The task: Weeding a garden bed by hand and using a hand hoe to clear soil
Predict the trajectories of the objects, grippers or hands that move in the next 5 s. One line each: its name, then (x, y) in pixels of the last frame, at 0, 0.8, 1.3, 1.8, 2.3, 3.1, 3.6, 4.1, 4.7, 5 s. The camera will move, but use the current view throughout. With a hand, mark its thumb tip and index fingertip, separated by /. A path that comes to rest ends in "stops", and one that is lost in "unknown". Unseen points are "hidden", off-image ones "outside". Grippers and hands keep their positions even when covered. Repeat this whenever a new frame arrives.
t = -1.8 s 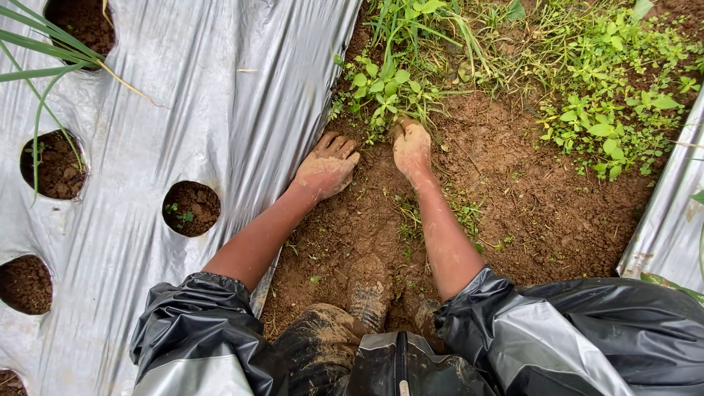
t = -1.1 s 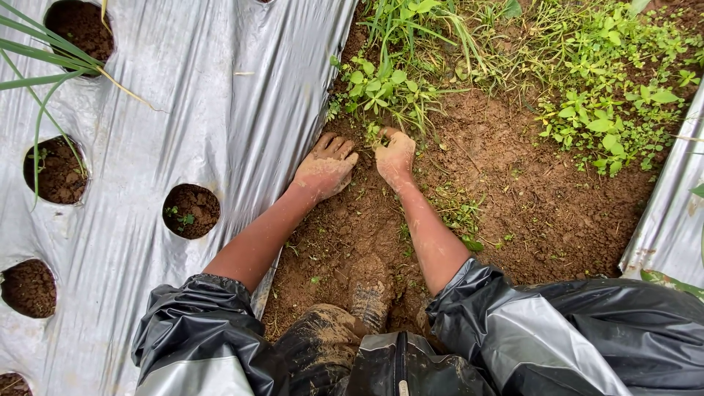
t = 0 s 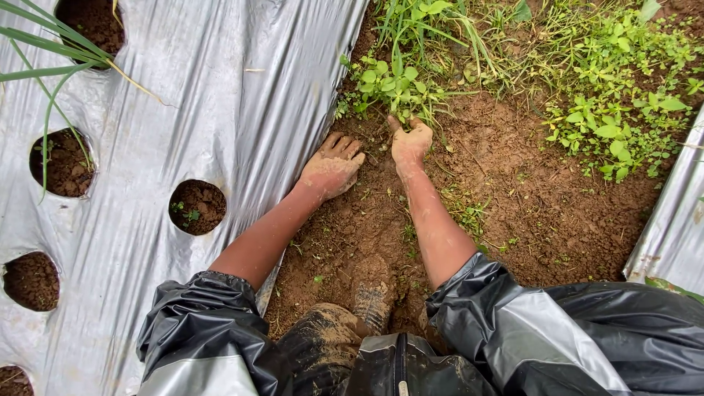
bunch of small leafy weeds: (403, 118) (394, 121) (391, 114) (400, 129) (387, 132) (388, 135) (405, 122) (396, 117) (374, 136) (393, 124)
right hand: (388, 117)/(401, 119) (381, 131)/(391, 127) (367, 119)/(389, 112) (384, 138)/(390, 132) (374, 145)/(389, 130) (383, 147)/(392, 140) (390, 135)/(397, 125) (396, 135)/(395, 128) (371, 150)/(373, 133) (390, 143)/(391, 137)

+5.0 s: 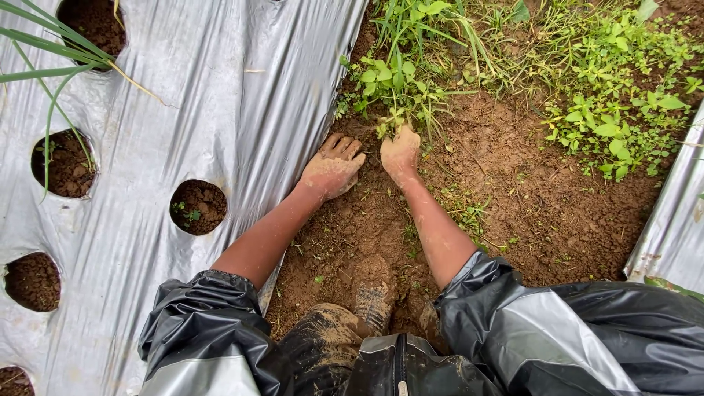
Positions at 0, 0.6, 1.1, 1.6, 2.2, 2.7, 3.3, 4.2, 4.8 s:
bunch of small leafy weeds: (391, 123) (381, 117) (394, 157) (400, 186) (411, 195) (422, 203) stops
right hand: (389, 143)/(389, 137) (383, 130)/(384, 115) (409, 173)/(409, 168) (417, 204)/(411, 187) (372, 199)/(383, 160) (402, 190)/(400, 184) (379, 177)/(385, 157) (414, 144)/(420, 144) (410, 123)/(430, 111)

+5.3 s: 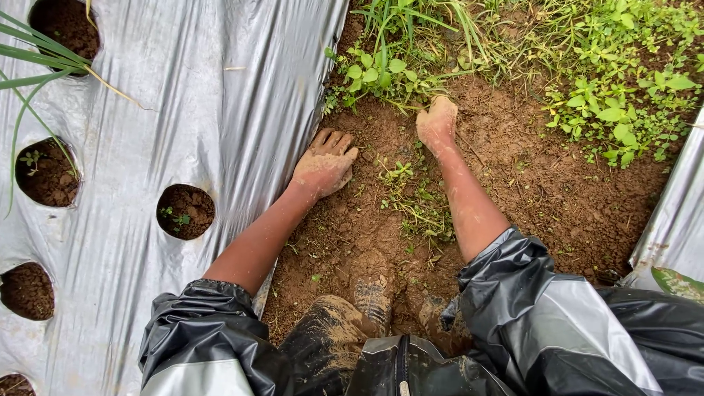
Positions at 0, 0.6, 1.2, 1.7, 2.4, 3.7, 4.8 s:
right hand: (420, 116)/(425, 110) (412, 91)/(417, 93) (407, 93)/(414, 95) (440, 97)/(450, 95) (420, 98)/(428, 105) (431, 114)/(434, 114) (432, 120)/(431, 118)

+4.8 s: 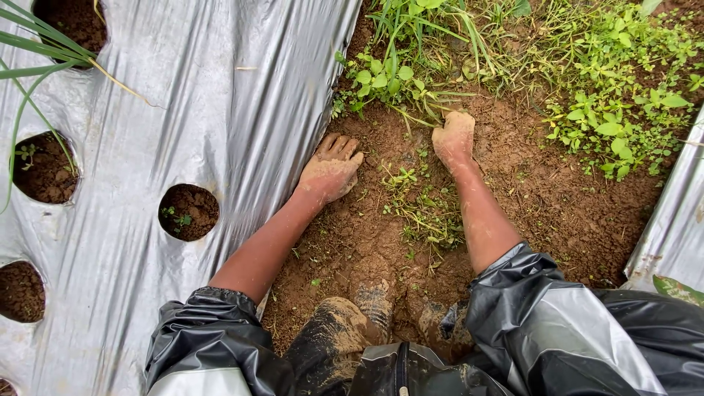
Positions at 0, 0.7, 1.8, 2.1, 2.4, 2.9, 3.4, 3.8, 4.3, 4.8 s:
long thin grass stalk: hidden hidden hidden hidden hidden (423, 108) (410, 111) (407, 115) (405, 120) (437, 130)
right hand: (436, 129)/(435, 127) (416, 132)/(427, 118) (408, 172)/(417, 164) (414, 189)/(418, 181) (428, 171)/(425, 166) (419, 124)/(428, 110) (414, 108)/(423, 97) (411, 101)/(420, 95) (408, 101)/(409, 105) (440, 135)/(434, 134)

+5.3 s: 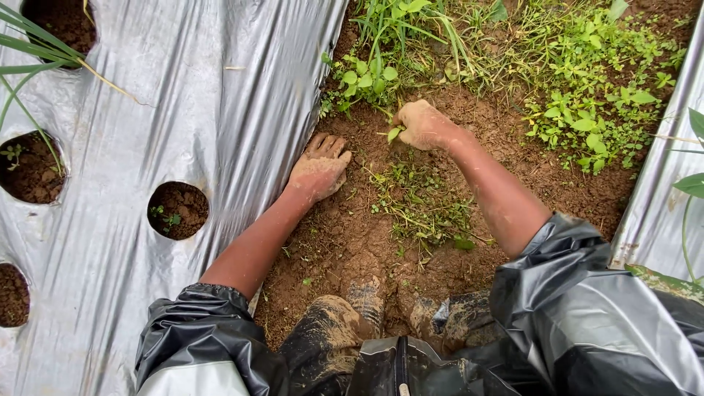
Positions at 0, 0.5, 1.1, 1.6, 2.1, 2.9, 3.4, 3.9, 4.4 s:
hand hoe with wooden handle: hidden hidden (518, 291) (521, 283) (522, 82) (473, 126) (512, 79) (503, 103) (522, 105)
long thin grass stalk: (394, 128) (483, 184) (500, 198) stops
left hand: (337, 177)/(335, 166) (346, 178)/(345, 158) (382, 131)/(411, 112) (355, 101)/(360, 103) (355, 131)/(367, 101) (362, 132)/(370, 104) stops
right hand: (391, 136)/(394, 136) (513, 199)/(503, 187) (531, 330)/(539, 336) (609, 325)/(615, 342) (520, 82)/(515, 94) (471, 125)/(467, 141) (510, 80)/(501, 96) (499, 109)/(490, 119) (518, 113)/(511, 122)

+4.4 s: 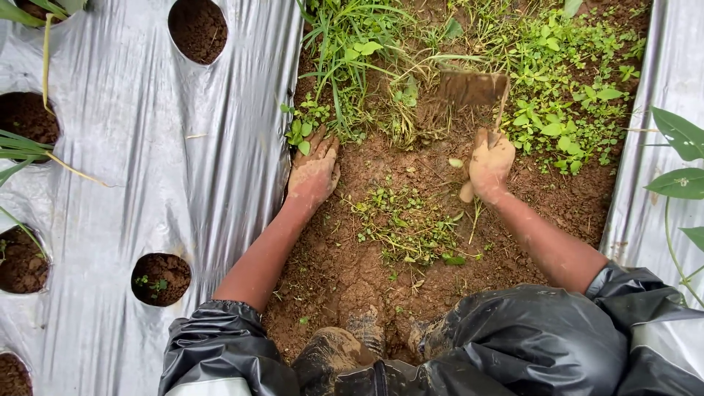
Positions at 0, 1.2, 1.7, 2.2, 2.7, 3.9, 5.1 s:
hand hoe with wooden handle: (488, 119) (445, 118) (430, 171) (483, 124) (467, 168) (459, 168) (430, 201)
left hand: (335, 168)/(337, 140) (335, 171)/(337, 145) (336, 174)/(338, 147) (337, 174)/(340, 148) (374, 197)/(398, 168) (402, 228)/(411, 188) (408, 236)/(414, 192)
right hand: (483, 130)/(479, 139) (449, 136)/(449, 145) (431, 180)/(438, 188) (480, 131)/(483, 135) (465, 181)/(466, 188) (459, 177)/(453, 181) (426, 212)/(428, 217)

